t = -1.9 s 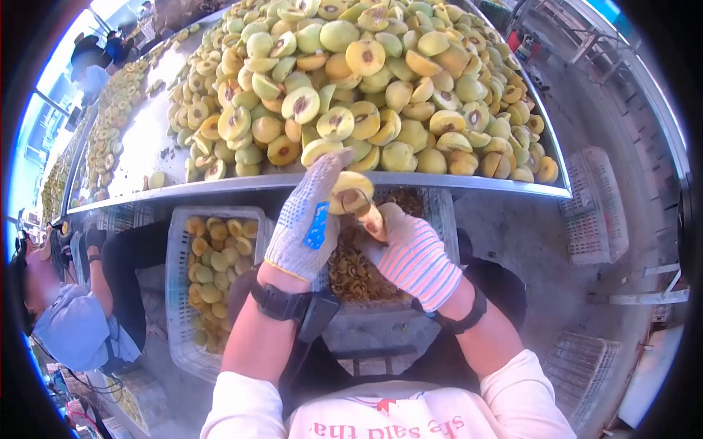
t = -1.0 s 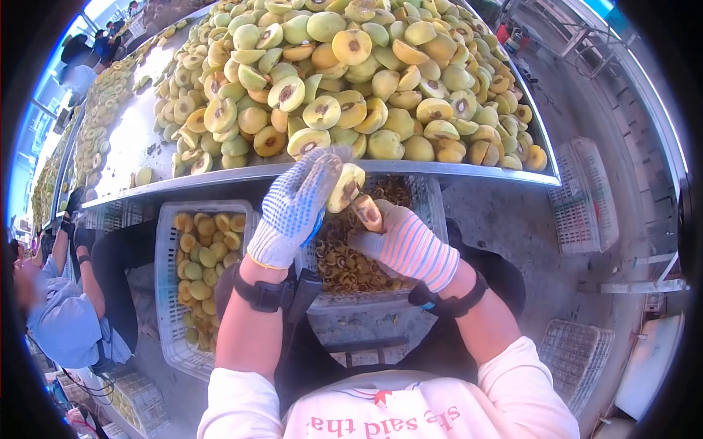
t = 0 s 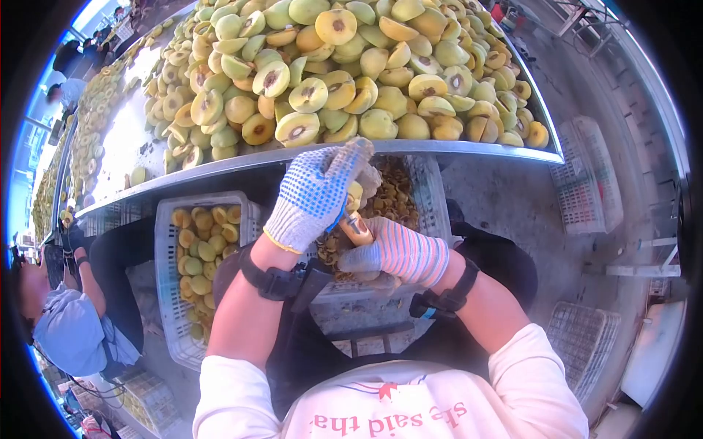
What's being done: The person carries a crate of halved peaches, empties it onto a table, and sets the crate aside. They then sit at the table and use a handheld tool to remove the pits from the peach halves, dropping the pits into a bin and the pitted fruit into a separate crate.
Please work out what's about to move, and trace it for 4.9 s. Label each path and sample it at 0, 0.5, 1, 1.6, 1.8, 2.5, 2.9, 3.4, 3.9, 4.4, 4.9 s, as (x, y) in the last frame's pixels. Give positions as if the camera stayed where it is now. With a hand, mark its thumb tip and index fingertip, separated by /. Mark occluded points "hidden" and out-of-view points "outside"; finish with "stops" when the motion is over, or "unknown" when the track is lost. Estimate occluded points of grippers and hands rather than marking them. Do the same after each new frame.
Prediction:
wooden-handled pitting tool: (355, 227) (364, 223) (373, 237) (378, 233) (395, 195) (395, 160) (402, 163) (366, 194) (357, 207) (347, 218) (341, 220)
yellow peach half: (298, 130) (298, 130) (298, 130) (298, 130) (305, 126) (362, 157) (364, 156) (339, 174) (340, 183) stops
left hand: (353, 145)/(363, 168) (347, 136)/(370, 165) (312, 128)/(369, 161) (287, 134)/(259, 121) (308, 131)/(288, 108) (335, 161)/(342, 137) (336, 168)/(339, 135) (306, 136)/(346, 132) (322, 154)/(345, 148) (334, 165)/(340, 152) (337, 155)/(350, 162)
right hand: (343, 264)/(348, 262) (350, 257)/(348, 250) (378, 278)/(373, 270) (376, 268)/(383, 241) (379, 228)/(386, 202) (360, 186)/(364, 162) (367, 188)/(366, 166) (349, 217)/(370, 198) (347, 228)/(354, 214) (335, 253)/(338, 247) (328, 258)/(341, 258)

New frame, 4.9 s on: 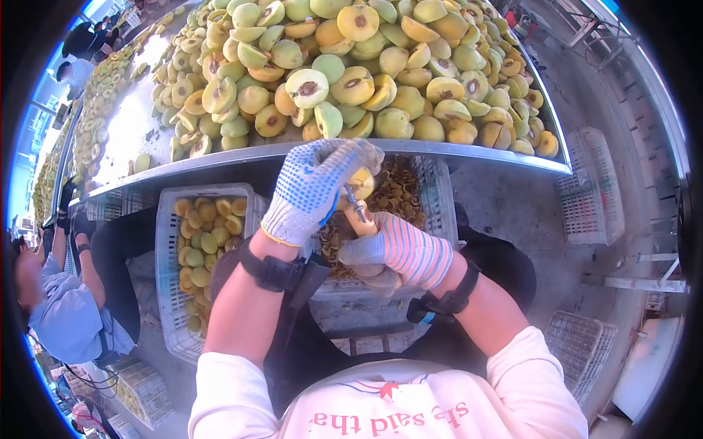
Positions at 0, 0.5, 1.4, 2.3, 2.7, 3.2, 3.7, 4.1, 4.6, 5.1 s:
wooden-handled pitting tool: (359, 218) (366, 221) (380, 238) (401, 234) (412, 189) (364, 190) (351, 203) (357, 209) (360, 217) (373, 232)
yellow peach half: (359, 184) (369, 185) (391, 203) hidden hidden hidden hidden hidden hidden hidden
pale green peach half: (306, 88) (306, 88) (306, 88) (306, 88) (328, 121) (344, 158) (339, 167) (352, 169) (356, 179) (369, 189)
left hand: (358, 152)/(370, 160) (377, 162)/(375, 153) (384, 158)/(406, 170) (275, 105)/(252, 90) (332, 118)/(318, 97) (312, 130)/(338, 121) (320, 148)/(331, 136) (332, 145)/(342, 134) (347, 141)/(363, 148) (342, 128)/(385, 156)
right hand: (345, 256)/(356, 256) (352, 260)/(356, 259) (376, 277)/(374, 271) (424, 244)/(422, 239) (394, 223)/(405, 202) (339, 216)/(348, 186) (337, 227)/(344, 210) (333, 238)/(335, 227) (343, 257)/(353, 254) (375, 277)/(376, 274)

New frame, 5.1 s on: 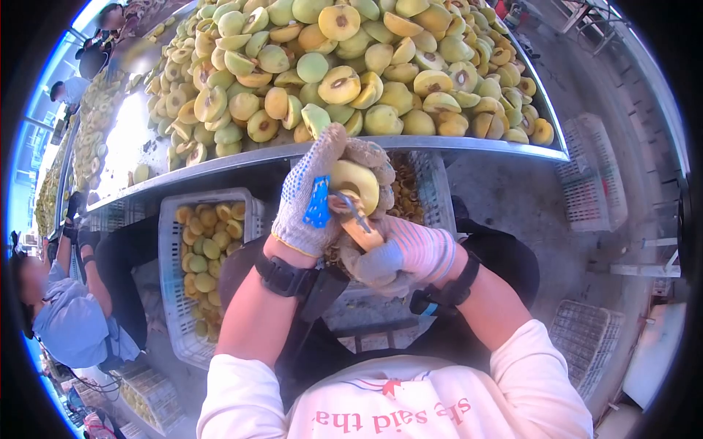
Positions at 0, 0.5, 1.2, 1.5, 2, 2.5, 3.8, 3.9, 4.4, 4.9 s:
wooden-handled pitting tool: (360, 229) (394, 237) (414, 174) (405, 149) (356, 189) (350, 203) (349, 219) (351, 213) (346, 236) (378, 245)
pale green peach half: (354, 187) (233, 216) hidden hidden hidden hidden hidden hidden hidden hidden
green peach half: (315, 120) (315, 120) (309, 117) (363, 167) (321, 167) (330, 172) (332, 187) (332, 179) (351, 208) (322, 182)
left hand: (323, 129)/(368, 153) (214, 173)/(233, 170) (307, 88)/(318, 115) (330, 136)/(358, 142) (292, 134)/(328, 128) (302, 144)/(326, 139) (308, 147)/(343, 149) (302, 143)/(342, 144) (353, 176)/(365, 174) (274, 137)/(334, 148)
right hand: (364, 274)/(366, 271) (401, 257)/(407, 238) (388, 204)/(404, 169) (371, 182)/(370, 167) (335, 222)/(350, 195) (333, 226)/(341, 212) (337, 258)/(342, 252) (339, 253)/(343, 248) (339, 276)/(344, 274) (381, 290)/(382, 279)

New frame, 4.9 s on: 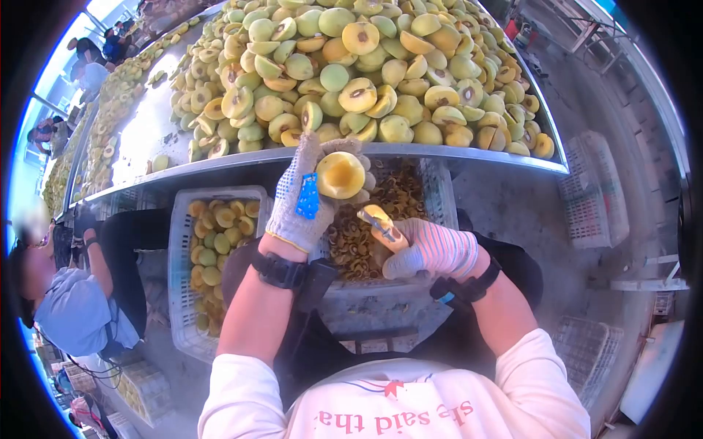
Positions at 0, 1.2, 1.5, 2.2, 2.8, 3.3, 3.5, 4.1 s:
wooden-handled pitting tool: (387, 234) (423, 180) (437, 151) (381, 197) (378, 207) (375, 218) (383, 206) (373, 200)
yellow-green peach half: (311, 116) (317, 113) (406, 165) (363, 172) (362, 185) (357, 204) (373, 179) (362, 168)
left hand: (303, 131)/(352, 147) (322, 126)/(313, 105) (381, 181)/(387, 143) (339, 131)/(372, 139) (346, 137)/(374, 160) (372, 175)/(377, 171) (364, 160)/(373, 157) (342, 136)/(367, 143)
right hand: (387, 274)/(389, 266) (408, 201)/(418, 188) (408, 167)/(402, 162) (363, 219)/(381, 198) (393, 216)/(395, 208) (382, 234)/(393, 219) (369, 224)/(379, 213) (356, 225)/(363, 237)

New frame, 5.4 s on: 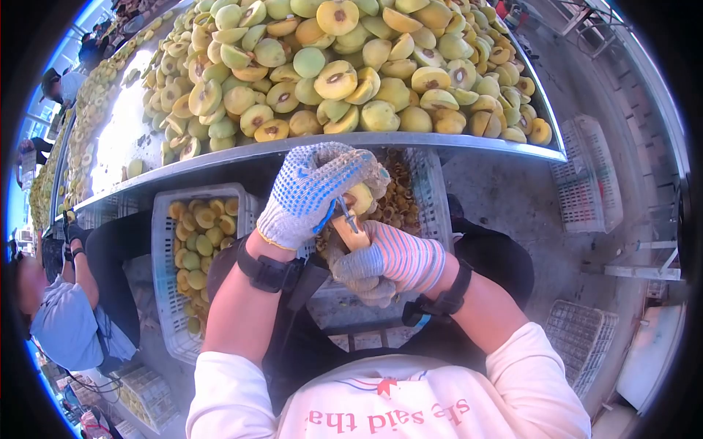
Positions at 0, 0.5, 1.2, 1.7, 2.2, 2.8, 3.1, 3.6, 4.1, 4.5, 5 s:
wooden-handled pitting tool: (350, 232) (356, 230) (392, 231) (406, 207) (400, 193) (357, 185) (349, 185) (352, 200) (384, 228) (386, 226) (375, 204)
orange-yellow peach half: (271, 131) (271, 131) (271, 131) (271, 131) (283, 111) (326, 151) (328, 155) (342, 156) (349, 175) hidden hidden
left hand: (361, 170)/(367, 168) (333, 135)/(374, 169) (174, 205)/(193, 198) (320, 146)/(317, 134) (288, 115)/(271, 100) (292, 113)/(339, 117) (303, 123)/(339, 125) (318, 128)/(345, 128) (313, 127)/(361, 140) (197, 174)/(189, 165) (269, 112)/(244, 107)
right hand: (340, 271)/(346, 271) (354, 274)/(354, 273) (388, 271)/(391, 252) (406, 224)/(419, 207) (393, 217)/(407, 201) (339, 212)/(355, 190) (325, 209)/(337, 185) (334, 234)/(339, 238) (397, 264)/(378, 261) (394, 254)/(399, 231) (373, 230)/(387, 207)

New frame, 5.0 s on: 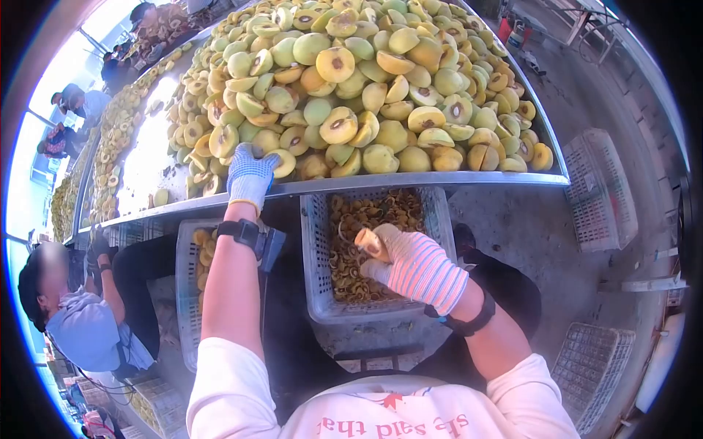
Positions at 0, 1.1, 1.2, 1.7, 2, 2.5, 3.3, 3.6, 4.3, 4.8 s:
wooden-handled pitting tool: (370, 244) (351, 236) (348, 240) (379, 263) (387, 265) (389, 238) (355, 227) (344, 241) (346, 255) (384, 247)
yellow peach half: (280, 164) (328, 215) (331, 215) (318, 219) hidden hidden hidden hidden hidden hidden
orange-yellow peach half: hidden (271, 177) (271, 177) (271, 177) (271, 177) (289, 165) (324, 217) (317, 223) (332, 227) (336, 217)
left hand: (280, 157)/(259, 151) (307, 184)/(333, 184) (305, 185)/(335, 187) (284, 175)/(331, 185) (210, 215)/(214, 218) (290, 159)/(282, 149) (298, 177)/(331, 185) (293, 185)/(326, 191) (315, 180)/(346, 202) (314, 178)/(347, 180)
right hand: (367, 267)/(382, 246) (333, 257)/(346, 239) (326, 269)/(335, 249) (376, 304)/(378, 297) (399, 281)/(404, 268) (389, 261)/(405, 244) (339, 251)/(358, 229) (330, 264)/(339, 242) (340, 292)/(342, 287) (372, 270)/(382, 251)

